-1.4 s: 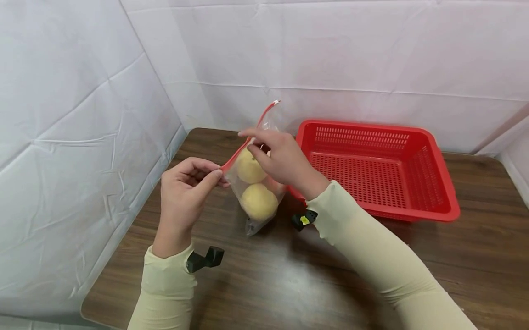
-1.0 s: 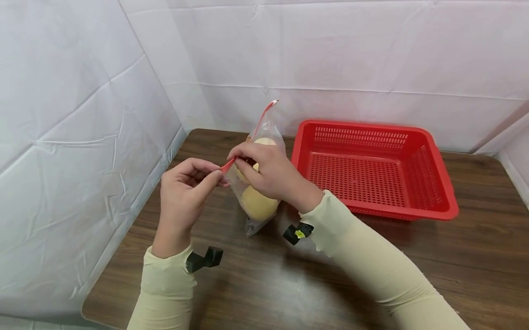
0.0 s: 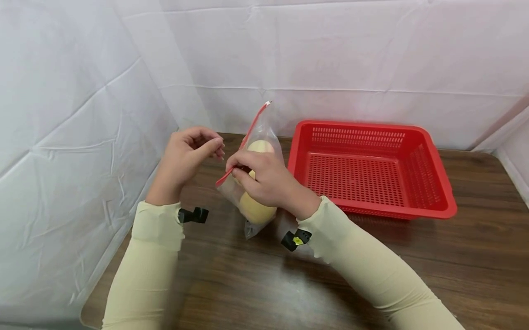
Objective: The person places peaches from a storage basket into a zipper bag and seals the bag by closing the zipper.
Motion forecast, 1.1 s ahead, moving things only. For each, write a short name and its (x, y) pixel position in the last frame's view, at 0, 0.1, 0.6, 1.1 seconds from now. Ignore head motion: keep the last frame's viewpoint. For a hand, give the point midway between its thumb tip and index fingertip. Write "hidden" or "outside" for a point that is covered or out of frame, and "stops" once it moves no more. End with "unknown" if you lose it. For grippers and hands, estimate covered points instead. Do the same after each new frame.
left hand: (220, 144) (224, 140) (235, 118) unknown

